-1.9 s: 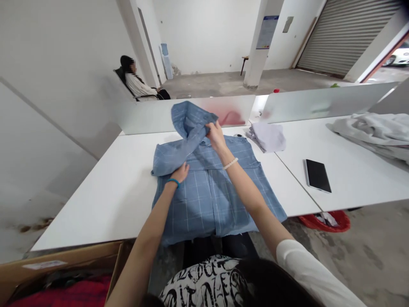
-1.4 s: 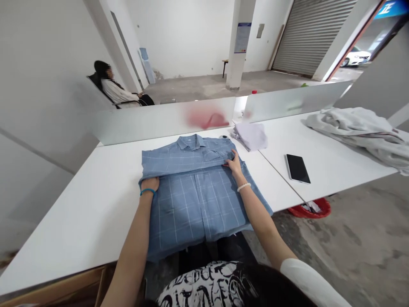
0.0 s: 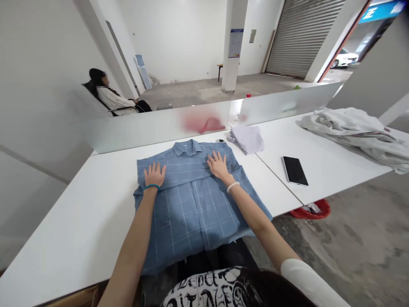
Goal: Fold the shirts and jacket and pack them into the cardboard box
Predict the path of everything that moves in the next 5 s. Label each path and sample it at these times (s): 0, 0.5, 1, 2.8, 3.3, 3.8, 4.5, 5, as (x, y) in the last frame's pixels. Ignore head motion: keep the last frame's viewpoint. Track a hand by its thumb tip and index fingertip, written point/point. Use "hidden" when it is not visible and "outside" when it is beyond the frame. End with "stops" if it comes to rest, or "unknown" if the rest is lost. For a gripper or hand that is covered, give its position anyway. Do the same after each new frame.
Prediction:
blue checked shirt: (195, 196) (195, 196) (195, 196) (203, 220) (196, 195) (189, 181) stops
left hand: (164, 170)/(158, 165) (150, 168)/(143, 164) (148, 166)/(141, 161) outside unknown
right hand: (210, 163)/(210, 157) (210, 165)/(210, 158) (209, 163)/(209, 156) (292, 289)/(274, 273) (260, 177)/(257, 179) unknown

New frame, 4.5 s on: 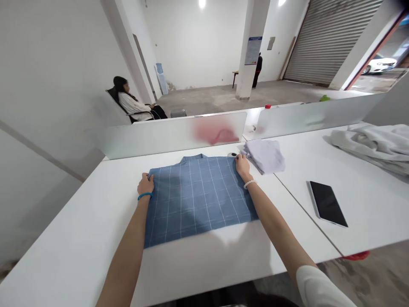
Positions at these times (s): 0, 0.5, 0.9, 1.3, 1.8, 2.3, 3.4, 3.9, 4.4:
blue checked shirt: (197, 196) (197, 198) (197, 196) (198, 223) (196, 230) (208, 236) (187, 225) (180, 221) (176, 224)
left hand: (153, 176)/(150, 176) (198, 185)/(193, 175) (165, 201)/(158, 191) (162, 230)/(153, 216) (251, 264)/(250, 246) (260, 299)/(264, 277) (193, 193)/(202, 185) (124, 256)/(128, 241) (134, 261)/(129, 241)
right hand: (236, 159)/(236, 158) (200, 184)/(199, 175) (230, 179)/(230, 171) (243, 201)/(243, 189) (314, 299)/(303, 290) (290, 282)/(274, 263) unknown

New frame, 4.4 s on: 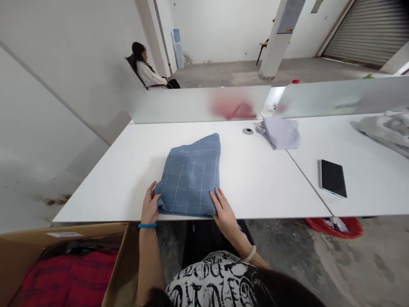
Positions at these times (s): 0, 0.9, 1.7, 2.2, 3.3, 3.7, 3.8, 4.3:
blue checked shirt: (192, 177) (216, 197) (217, 199) (216, 195) (172, 204) (47, 286) outside outside
left hand: (162, 192)/(157, 181) (196, 164)/(191, 159) (230, 162)/(231, 152) (193, 159)/(188, 158) (121, 186)/(122, 177) outside outside outside
right hand: (221, 212)/(211, 192) (259, 223)/(251, 205) (252, 218)/(255, 214) (251, 221)/(247, 220) (210, 196)/(207, 185) (101, 247)/(95, 230) (104, 256)/(94, 238) (133, 257)/(123, 261)

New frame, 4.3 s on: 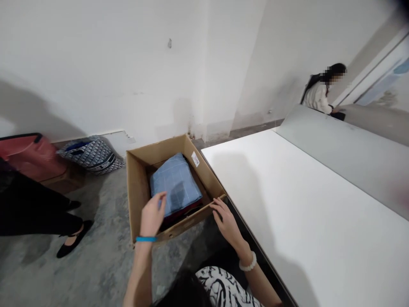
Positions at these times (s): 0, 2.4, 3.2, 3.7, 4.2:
lavender striped shirt: hidden (381, 265) (406, 283) outside outside
left hand: (167, 198)/(170, 194) (301, 167)/(300, 160) outside/(343, 303) (327, 286)/(323, 271) (333, 202)/(335, 191)
right hand: (215, 211)/(208, 205) outside outside unknown

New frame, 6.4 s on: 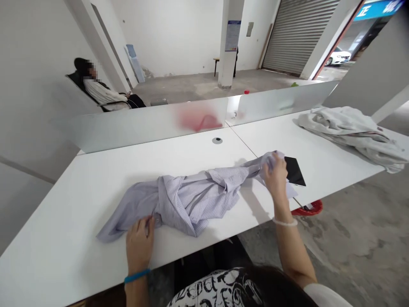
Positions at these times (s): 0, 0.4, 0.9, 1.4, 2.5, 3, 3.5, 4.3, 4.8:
lavender striped shirt: (195, 199) (194, 199) (196, 196) (191, 207) (195, 205) (195, 224) (194, 212) (197, 209) (196, 200)
left hand: (154, 220)/(152, 219) (188, 235)/(181, 233) (158, 219)/(163, 216) unknown
right hand: (265, 163)/(268, 157) (241, 198)/(240, 190) (235, 182)/(232, 182) (242, 194)/(242, 190) (245, 160)/(236, 162) (247, 183)/(246, 175) (243, 149)/(244, 153) (201, 188)/(195, 177) (197, 158)/(194, 152)

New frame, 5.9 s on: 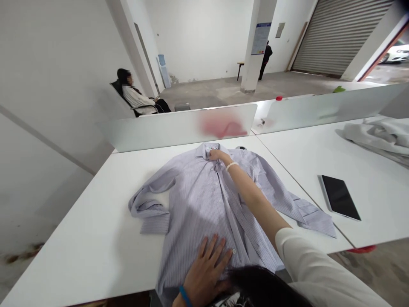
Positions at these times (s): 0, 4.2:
left hand: (227, 283)/(232, 252) (208, 295)/(215, 288)
right hand: (206, 159)/(210, 159) (238, 168)/(235, 166)

